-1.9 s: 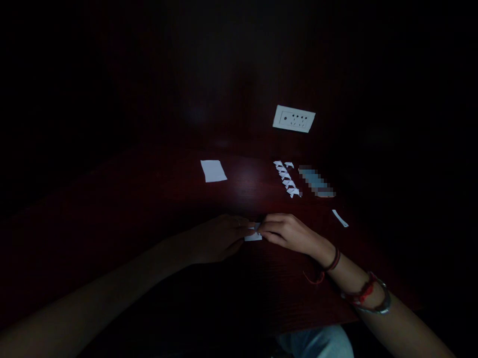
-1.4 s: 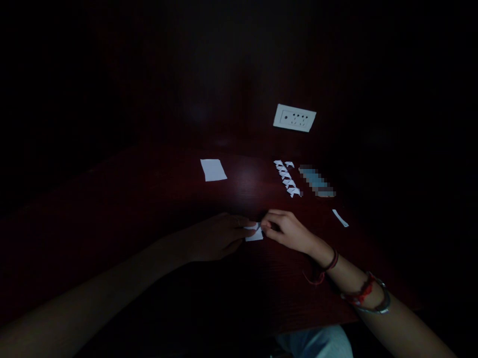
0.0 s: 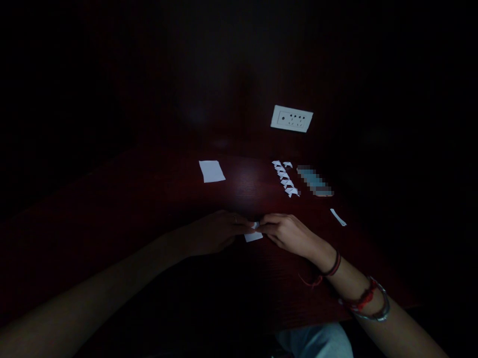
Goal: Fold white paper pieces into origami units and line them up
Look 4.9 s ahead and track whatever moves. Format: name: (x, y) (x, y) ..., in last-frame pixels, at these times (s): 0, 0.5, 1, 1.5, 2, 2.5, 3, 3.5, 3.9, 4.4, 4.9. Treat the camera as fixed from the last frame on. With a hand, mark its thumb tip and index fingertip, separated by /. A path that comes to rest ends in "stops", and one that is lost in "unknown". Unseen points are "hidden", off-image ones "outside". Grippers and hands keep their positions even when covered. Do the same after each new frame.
left hand: (234, 234)/(259, 231) (240, 236)/(259, 231) (237, 235)/(255, 230) (239, 234)/(255, 225) (236, 238)/(255, 227) (237, 236)/(255, 226) (235, 235)/(253, 224) stops
right hand: (267, 232)/(254, 232) (267, 235)/(254, 234) (271, 229)/(262, 230) (261, 228)/(259, 224) (261, 222)/(260, 223) (259, 225)/(254, 220) (263, 229)/(253, 233) (268, 227)/(252, 228) (266, 229)/(254, 230) (270, 227)/(259, 227) (256, 237)/(252, 230)

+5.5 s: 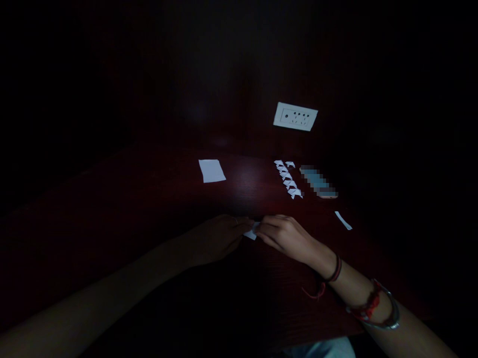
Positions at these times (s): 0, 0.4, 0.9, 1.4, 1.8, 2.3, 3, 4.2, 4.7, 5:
right hand: (261, 235)/(257, 234) (260, 237)/(256, 235) (264, 228)/(262, 231) (263, 227)/(263, 230) (263, 227)/(263, 228) (268, 236)/(257, 237) (271, 235)/(259, 236) (269, 230)/(260, 223) (270, 236)/(260, 237) (265, 230)/(260, 225)

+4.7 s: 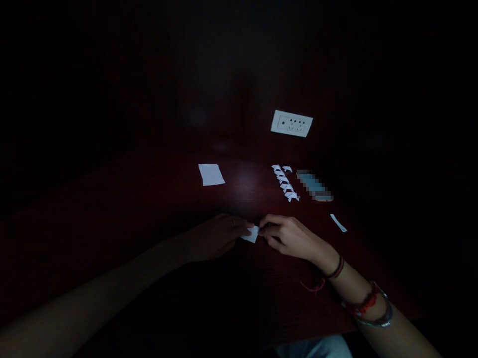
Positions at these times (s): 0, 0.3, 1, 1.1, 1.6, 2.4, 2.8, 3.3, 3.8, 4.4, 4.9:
right hand: (268, 237)/(259, 238) (263, 231)/(259, 226) (263, 232)/(259, 230) (264, 231)/(260, 231) (265, 232)/(259, 234) (269, 233)/(261, 235) (271, 235)/(262, 236) (272, 234)/(263, 238) (274, 232)/(263, 230) (266, 231)/(256, 228) (266, 229)/(261, 231)

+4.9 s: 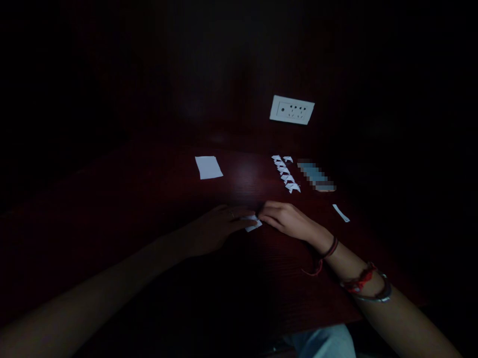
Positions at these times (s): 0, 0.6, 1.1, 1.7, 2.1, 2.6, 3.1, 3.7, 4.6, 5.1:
left hand: (231, 229)/(257, 224) (227, 230)/(256, 225) (231, 230)/(255, 221) (232, 230)/(256, 221) (234, 231)/(258, 222) (242, 226)/(258, 223) (239, 225)/(259, 223) (230, 226)/(255, 223) (227, 229)/(258, 228) (225, 228)/(258, 226)
right hand: (264, 219)/(260, 222) (266, 223)/(259, 225) (266, 221)/(261, 224) (265, 218)/(264, 221) (264, 218)/(264, 221) (263, 217)/(263, 219) (270, 221)/(259, 223) (278, 218)/(268, 218) (265, 220)/(263, 222) (266, 223)/(261, 225)

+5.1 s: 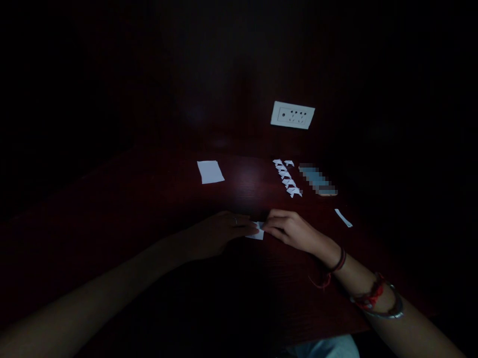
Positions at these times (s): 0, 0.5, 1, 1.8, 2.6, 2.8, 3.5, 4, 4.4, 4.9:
left hand: (226, 235)/(260, 233) (228, 235)/(259, 231) (233, 235)/(258, 232) (232, 234)/(258, 231) (235, 234)/(260, 236) (236, 235)/(261, 236) (239, 239)/(262, 238) (239, 240)/(263, 237) (240, 240)/(264, 237) (235, 240)/(260, 238)
right hand: (268, 230)/(262, 232) (271, 230)/(262, 231) (273, 232)/(263, 234) (275, 232)/(265, 234) (267, 229)/(262, 230) (265, 224)/(262, 227) (266, 224)/(265, 227) (269, 226)/(264, 225) (273, 233)/(262, 232) (279, 225)/(269, 224)

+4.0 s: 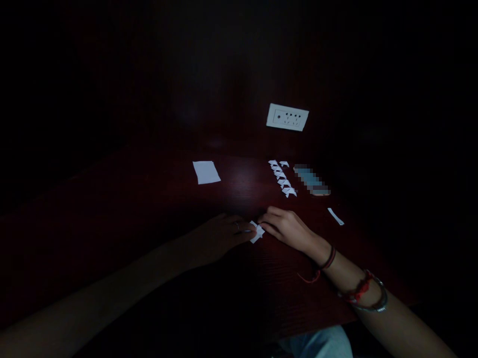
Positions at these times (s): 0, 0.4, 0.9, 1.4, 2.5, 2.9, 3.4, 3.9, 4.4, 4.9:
left hand: (235, 241)/(259, 237) (236, 240)/(260, 237) (232, 241)/(256, 238) (200, 192)/(196, 175) (245, 236)/(246, 236) (234, 216)/(238, 216) (244, 243)/(253, 238) (242, 241)/(256, 236) (235, 247)/(257, 240) (236, 251)/(256, 242)
right hand: (264, 227)/(260, 226) (268, 233)/(258, 232) (275, 225)/(265, 224) (295, 192)/(300, 171) (264, 244)/(253, 232) (258, 226)/(252, 211) (262, 239)/(252, 233) (262, 238)/(256, 237) (260, 236)/(256, 239) (259, 235)/(255, 238)

